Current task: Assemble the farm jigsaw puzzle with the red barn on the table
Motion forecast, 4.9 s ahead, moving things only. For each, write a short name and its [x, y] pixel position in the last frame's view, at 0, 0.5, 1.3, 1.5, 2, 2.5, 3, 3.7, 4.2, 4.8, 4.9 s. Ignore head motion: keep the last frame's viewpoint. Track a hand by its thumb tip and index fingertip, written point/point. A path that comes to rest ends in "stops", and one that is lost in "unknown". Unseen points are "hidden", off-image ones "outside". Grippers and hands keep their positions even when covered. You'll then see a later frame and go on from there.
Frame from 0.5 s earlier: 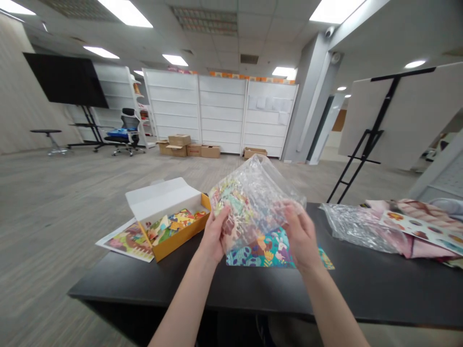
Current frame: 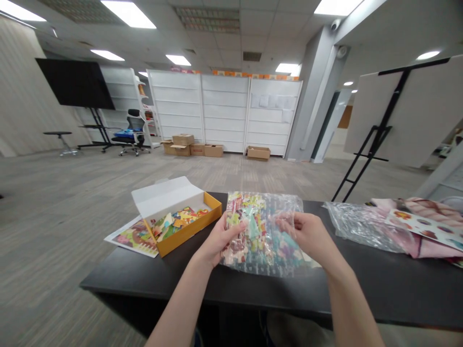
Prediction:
clear plastic puzzle bag: [263, 232] [259, 228] [252, 215] [251, 211] [253, 218] [267, 232] [274, 246] [248, 208] [251, 207] [263, 229] [270, 234]
pale green puzzle pieces: hidden [252, 224] [281, 208] [303, 207] [297, 236] hidden hidden hidden hidden hidden hidden
small bunch of green and yellow puzzle pieces: hidden hidden hidden hidden hidden hidden [268, 219] [288, 226] [279, 241] hidden hidden
left hand: [247, 224]/[242, 209] [248, 220]/[240, 210] [242, 214]/[240, 210] [237, 211]/[237, 208] [233, 214]/[237, 211] [249, 222]/[248, 216] [261, 233]/[258, 223] [228, 209]/[232, 205] [228, 210]/[234, 207] [247, 219]/[246, 216] [256, 224]/[253, 218]
right hand: [276, 221]/[277, 229] [256, 230]/[258, 231] [284, 211]/[285, 203] [306, 211]/[307, 203] [304, 238]/[302, 235] [288, 225]/[282, 226] [274, 216]/[278, 228] [292, 227]/[291, 225] [279, 236]/[277, 234] [289, 217]/[287, 218] [271, 232]/[267, 229]

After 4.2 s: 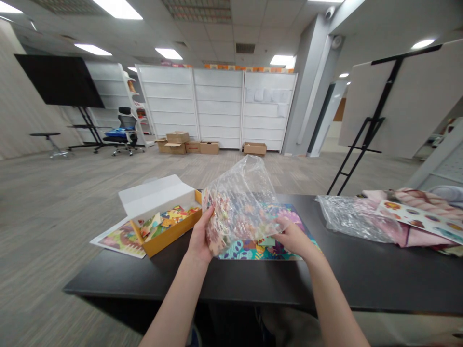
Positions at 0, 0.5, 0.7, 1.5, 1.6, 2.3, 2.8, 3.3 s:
clear plastic puzzle bag: [240, 204] [251, 226] [258, 231] [257, 229] [259, 231] [258, 230] [232, 207] [228, 199]
bunch of orange and yellow puzzle pieces: hidden hidden hidden hidden hidden [251, 225] [278, 206] [246, 244]
left hand: [216, 208]/[223, 204] [235, 216]/[235, 213] [243, 221]/[242, 215] [245, 221]/[243, 216] [246, 222]/[244, 216] [245, 223]/[243, 217] [220, 209]/[219, 205] [206, 204]/[212, 198]
right hand: [269, 232]/[267, 230] [277, 213]/[276, 214] [258, 229]/[257, 225] [257, 222]/[262, 228] [255, 223]/[261, 229] [253, 226]/[252, 226] [282, 208]/[287, 203] [245, 230]/[241, 221]

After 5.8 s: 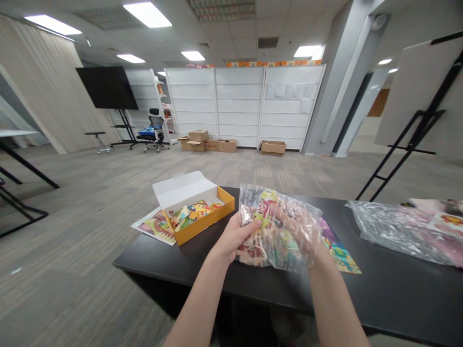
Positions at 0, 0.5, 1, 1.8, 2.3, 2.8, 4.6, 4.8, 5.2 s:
clear plastic puzzle bag: [279, 227] [285, 228] [294, 230] [288, 227] [251, 197] [260, 205] [290, 241] [294, 245] [286, 230]
bunch of red and yellow puzzle pieces: [268, 205] [275, 206] [285, 209] [300, 212] [312, 209] [300, 219] hidden hidden hidden
left hand: [264, 221]/[261, 213] [275, 223]/[270, 217] [284, 224]/[277, 218] [276, 220]/[270, 217] [236, 203]/[236, 200] [239, 207]/[240, 204] [265, 213]/[268, 215] [269, 217]/[271, 220] [257, 207]/[258, 211]

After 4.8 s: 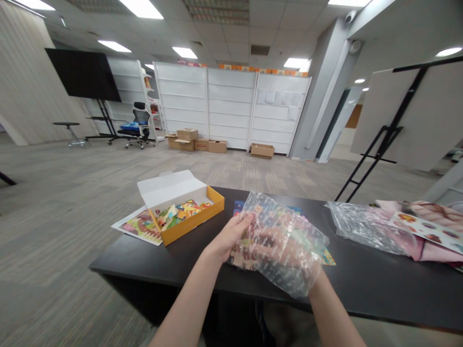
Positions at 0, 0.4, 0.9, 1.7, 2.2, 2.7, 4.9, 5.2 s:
clear plastic puzzle bag: [280, 241] [274, 227] [276, 226] [282, 220] [268, 208] [259, 200] [287, 228] [242, 197]
bunch of brown and pink puzzle pieces: hidden [250, 233] [256, 229] [286, 223] [319, 226] [322, 246] [328, 247] [328, 247]
bunch of pink and green puzzle pieces: hidden hidden hidden hidden hidden hidden [256, 224] [295, 208]
left hand: [257, 215]/[260, 218] [247, 206]/[247, 210] [249, 207]/[250, 208] [253, 212]/[258, 214] unknown
right hand: [251, 246]/[245, 237] [250, 248]/[242, 226] [252, 240]/[245, 230] [273, 224]/[271, 219] [317, 221]/[318, 220] [327, 239]/[328, 242] [255, 240]/[253, 227] [301, 209]/[304, 207]

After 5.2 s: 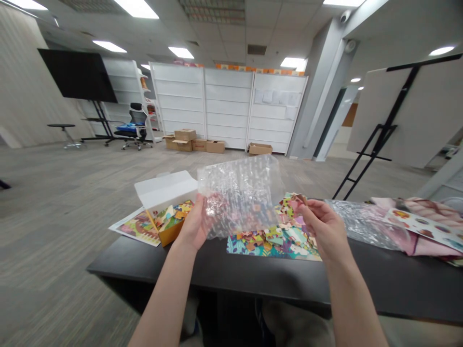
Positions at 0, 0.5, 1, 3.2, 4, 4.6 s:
clear plastic puzzle bag: [239, 197] [240, 199] [250, 195] [410, 233] [406, 234] [406, 234]
bunch of pink and green puzzle pieces: [291, 206] [275, 226] hidden hidden hidden hidden
left hand: [204, 193]/[219, 195] [216, 199]/[216, 190] [230, 204]/[226, 191] [245, 219]/[246, 211] [240, 228]/[241, 225] [249, 237]/[250, 227]
right hand: [296, 208]/[300, 205] [270, 208]/[273, 210] [271, 237]/[266, 222] [449, 250]/outside unknown

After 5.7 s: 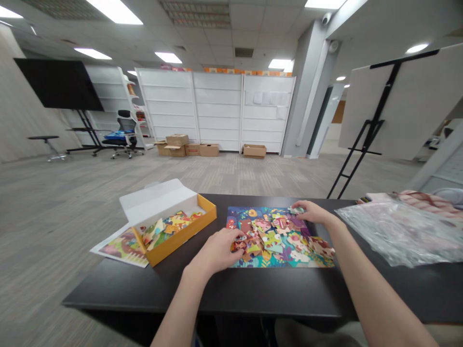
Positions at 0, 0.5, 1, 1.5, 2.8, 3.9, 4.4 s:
right hand: [300, 216]/[293, 210] [293, 215]/[292, 210] [292, 214]/[291, 209] [293, 214]/[292, 209] [312, 252]/[310, 238] [332, 237]/[329, 236] [331, 233]/[325, 231]

